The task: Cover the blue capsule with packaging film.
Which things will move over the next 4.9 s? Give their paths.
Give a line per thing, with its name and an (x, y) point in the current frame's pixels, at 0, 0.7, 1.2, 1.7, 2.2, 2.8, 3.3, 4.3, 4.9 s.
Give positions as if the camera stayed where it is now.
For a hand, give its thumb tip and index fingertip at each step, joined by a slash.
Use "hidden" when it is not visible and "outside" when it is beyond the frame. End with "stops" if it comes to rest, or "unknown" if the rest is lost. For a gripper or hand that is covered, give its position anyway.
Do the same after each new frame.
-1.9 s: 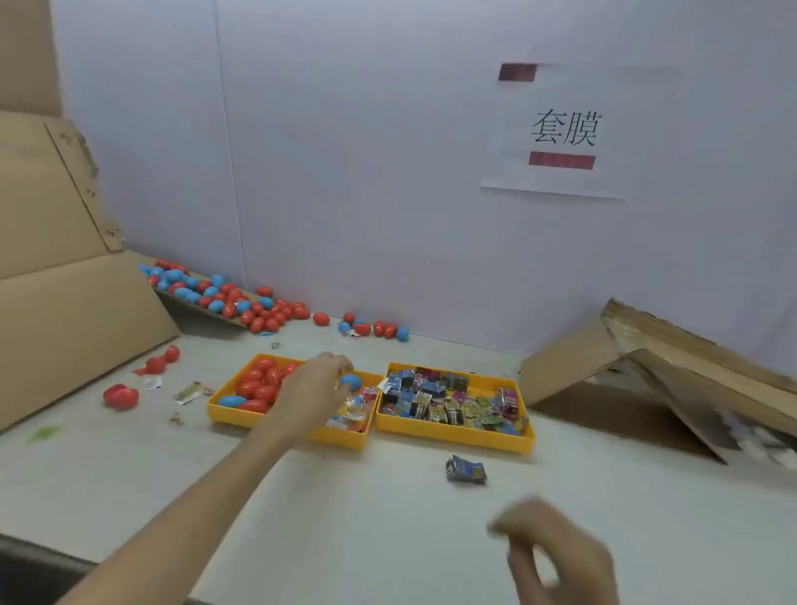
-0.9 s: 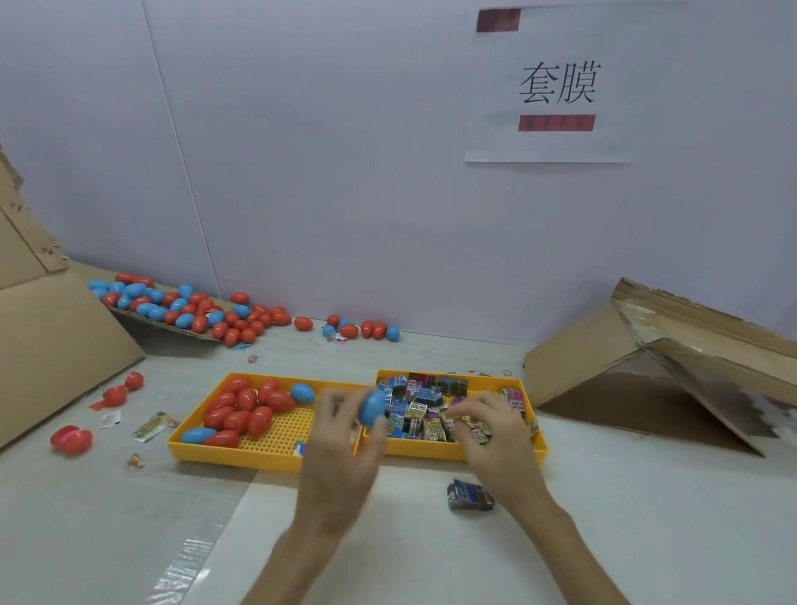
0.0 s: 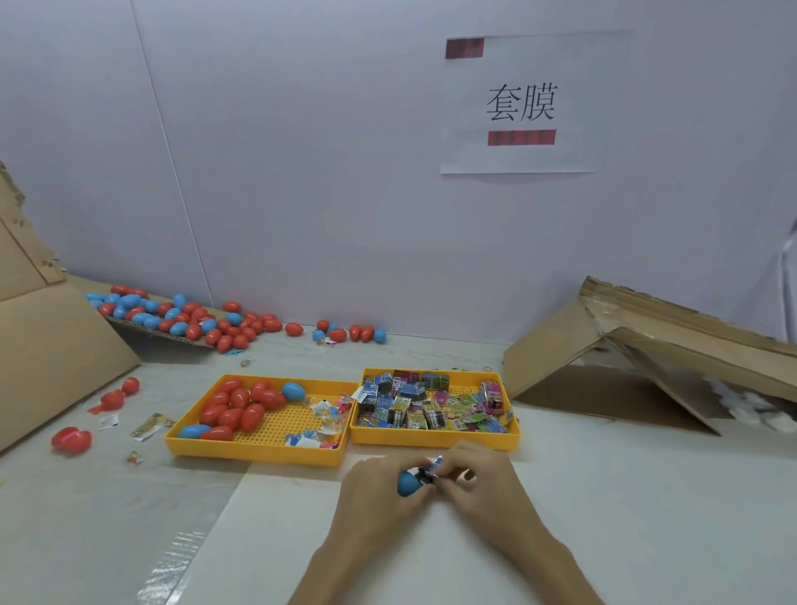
blue egg-shaped capsule: (408, 483) (408, 482) (399, 458) (400, 463) (397, 467) (393, 471) (382, 459) (376, 459) (382, 462)
blue printed film sleeve: hidden hidden (451, 439) (452, 439) (433, 459) (417, 450) (421, 455) (421, 446) (427, 455)
left hand: (438, 484)/(435, 443) (435, 479)/(429, 470) (436, 463)/(425, 432) (406, 455)/(431, 448) (431, 456)/(431, 475) (416, 443)/(419, 472) (409, 441)/(415, 459) (411, 438)/(410, 471) (416, 442)/(424, 461)
right hand: (437, 479)/(437, 481) (433, 482)/(428, 483) (458, 434)/(452, 427) (455, 431)/(453, 426) (436, 441)/(435, 429) (423, 459)/(428, 451) (431, 450)/(430, 456) (424, 455)/(427, 432) (431, 458)/(432, 442)

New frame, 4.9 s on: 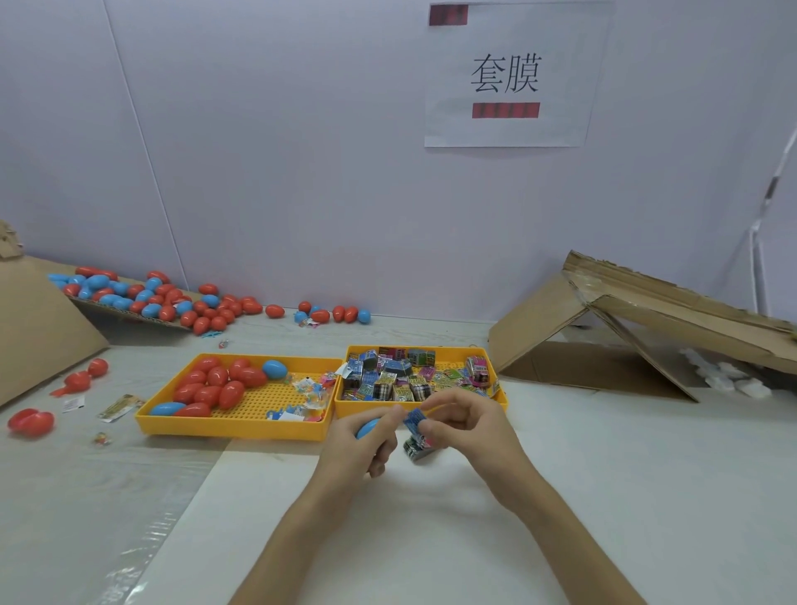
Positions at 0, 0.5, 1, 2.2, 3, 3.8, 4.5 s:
blue egg-shaped capsule: (369, 429) (369, 428) (368, 428) (366, 427) (390, 406) (392, 410) (382, 408)
blue printed film sleeve: (415, 422) (414, 417) (408, 417) (405, 415) (431, 407) (414, 409) (401, 409)
left hand: (404, 407)/(412, 428) (409, 420)/(409, 413) (398, 419)/(404, 414) (396, 416)/(398, 415) (401, 408)/(389, 373) (401, 414)/(388, 402) (388, 410)/(375, 406)
right hand: (418, 425)/(420, 409) (423, 422)/(424, 418) (421, 421)/(411, 420) (413, 414)/(406, 421) (438, 399)/(435, 398) (433, 415)/(417, 399) (436, 421)/(406, 398)

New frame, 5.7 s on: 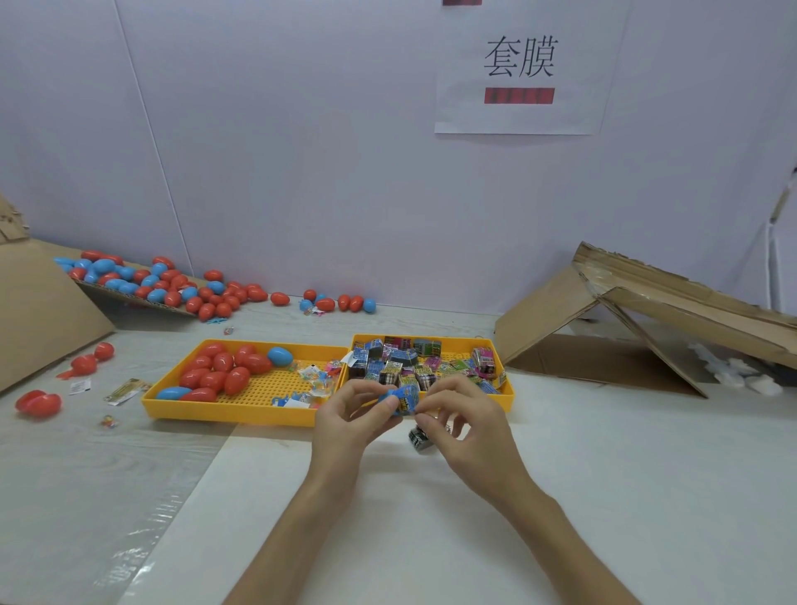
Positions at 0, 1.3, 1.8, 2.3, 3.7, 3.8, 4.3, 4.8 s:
left hand: (398, 397)/(391, 392) (408, 405)/(405, 389) (411, 410)/(406, 394) (412, 412)/(405, 397) (398, 402)/(400, 386) (402, 403)/(403, 386) (405, 396)/(416, 392) (402, 392)/(421, 389)
right hand: (416, 415)/(414, 413) (425, 401)/(416, 401) (424, 402)/(414, 402) (424, 402)/(415, 403) (407, 417)/(415, 387) (406, 417)/(414, 389) (407, 422)/(407, 394) (407, 414)/(400, 387)

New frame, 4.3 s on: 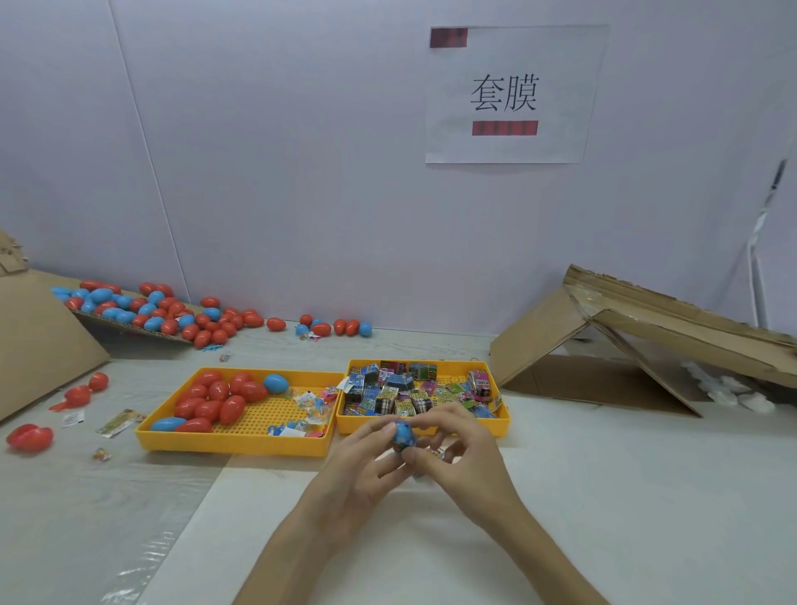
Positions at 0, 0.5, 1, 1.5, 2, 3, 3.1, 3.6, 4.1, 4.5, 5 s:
blue egg-shaped capsule: (402, 435) (402, 436) (410, 441) (410, 439) (419, 449) (411, 437) (414, 442) (421, 452) (426, 457) (423, 461) (418, 446)
blue printed film sleeve: (403, 438) (403, 436) (411, 441) (413, 439) (420, 449) (414, 436) (415, 441) (421, 449) (426, 455) (422, 460) (418, 443)
left hand: (400, 424)/(411, 418) (397, 419)/(417, 415) (413, 441)/(417, 418) (416, 444)/(416, 413) (422, 458)/(419, 423) (412, 433)/(415, 409) (417, 447)/(420, 413) (430, 463)/(422, 417) (436, 476)/(425, 423) (437, 477)/(423, 419) (428, 459)/(405, 408)
right hand: (402, 450)/(403, 421) (403, 442)/(396, 414) (416, 432)/(407, 422) (424, 424)/(410, 416) (418, 437)/(409, 426) (424, 416)/(406, 414) (419, 421)/(407, 416) (421, 429)/(417, 426) (415, 432)/(421, 432) (414, 442)/(424, 441) (420, 426)/(412, 423)

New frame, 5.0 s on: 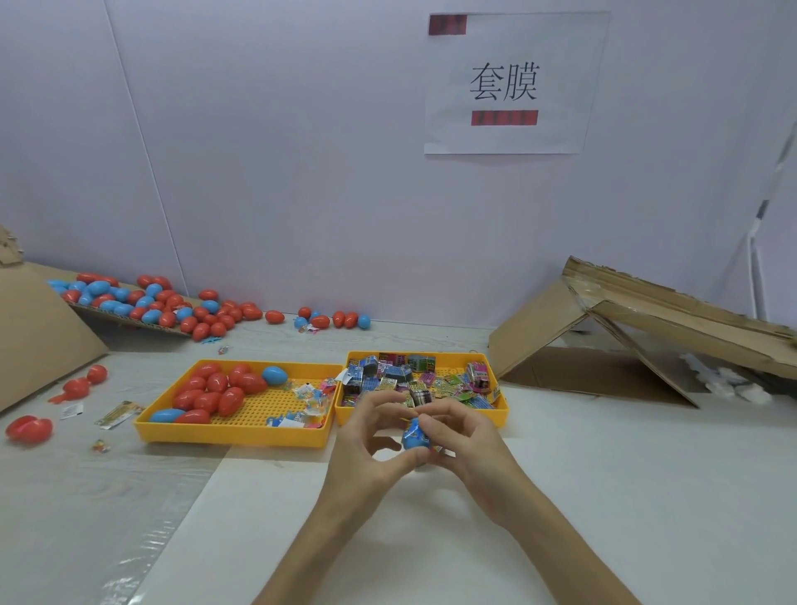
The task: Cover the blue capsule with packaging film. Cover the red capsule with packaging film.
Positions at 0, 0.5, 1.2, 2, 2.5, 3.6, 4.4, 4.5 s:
blue egg-shaped capsule: (416, 437) (417, 439) (423, 433) (421, 433) (407, 414) (414, 420) (456, 386) (464, 383)
blue printed film sleeve: (416, 433) (419, 435) (423, 429) (421, 431) (407, 414) (414, 420) (456, 388) (464, 385)
left hand: (427, 449)/(403, 399) (428, 455)/(411, 406) (437, 450)/(429, 410) (436, 448)/(430, 408) (394, 408)/(407, 397) (406, 418)/(413, 403) (418, 430)/(414, 412) (436, 468)/(438, 426)
right hand: (418, 416)/(410, 413) (423, 415)/(425, 429) (429, 417)/(424, 418) (424, 416)/(421, 419) (421, 416)/(416, 404) (428, 407)/(416, 397) (459, 393)/(458, 382) (466, 386)/(465, 379)

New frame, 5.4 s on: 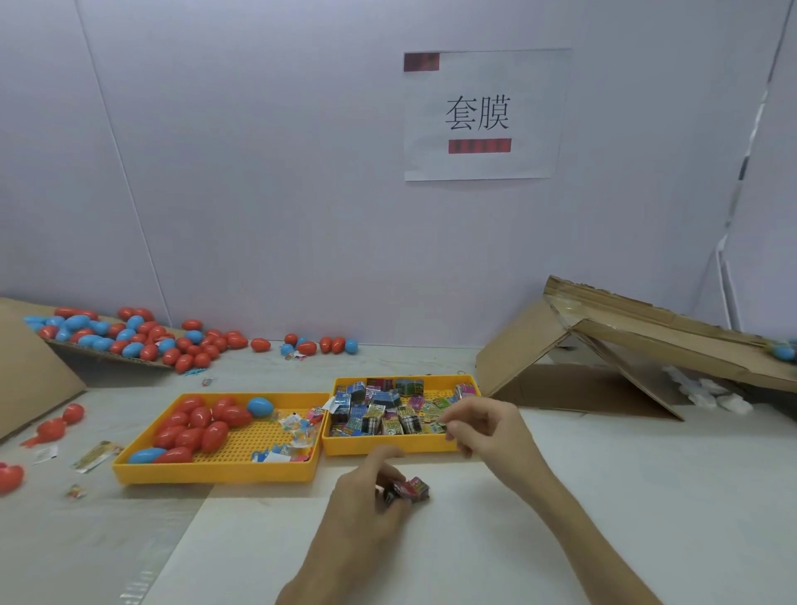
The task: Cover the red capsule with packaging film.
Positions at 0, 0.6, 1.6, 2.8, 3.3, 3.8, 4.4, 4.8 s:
stack of printed film sleeves: (408, 490) (396, 458) (388, 454) (409, 458) (441, 504) stops
pink printed film sleeve: hidden hidden (405, 455) (471, 413) (418, 461) (405, 455) (396, 453) (391, 464)
left hand: (409, 499)/(411, 459) (384, 454)/(385, 445) (377, 447)/(382, 442) (401, 471)/(403, 460) (422, 464)/(418, 462) (403, 467)/(399, 469) (390, 454)/(388, 454) (384, 466)/(394, 460)
right hand: (451, 425)/(442, 425) (412, 449)/(398, 443) (409, 451)/(408, 447) (479, 406)/(483, 412) (416, 460)/(406, 443) (409, 451)/(412, 449) (401, 452)/(403, 453) (397, 452)/(395, 464)

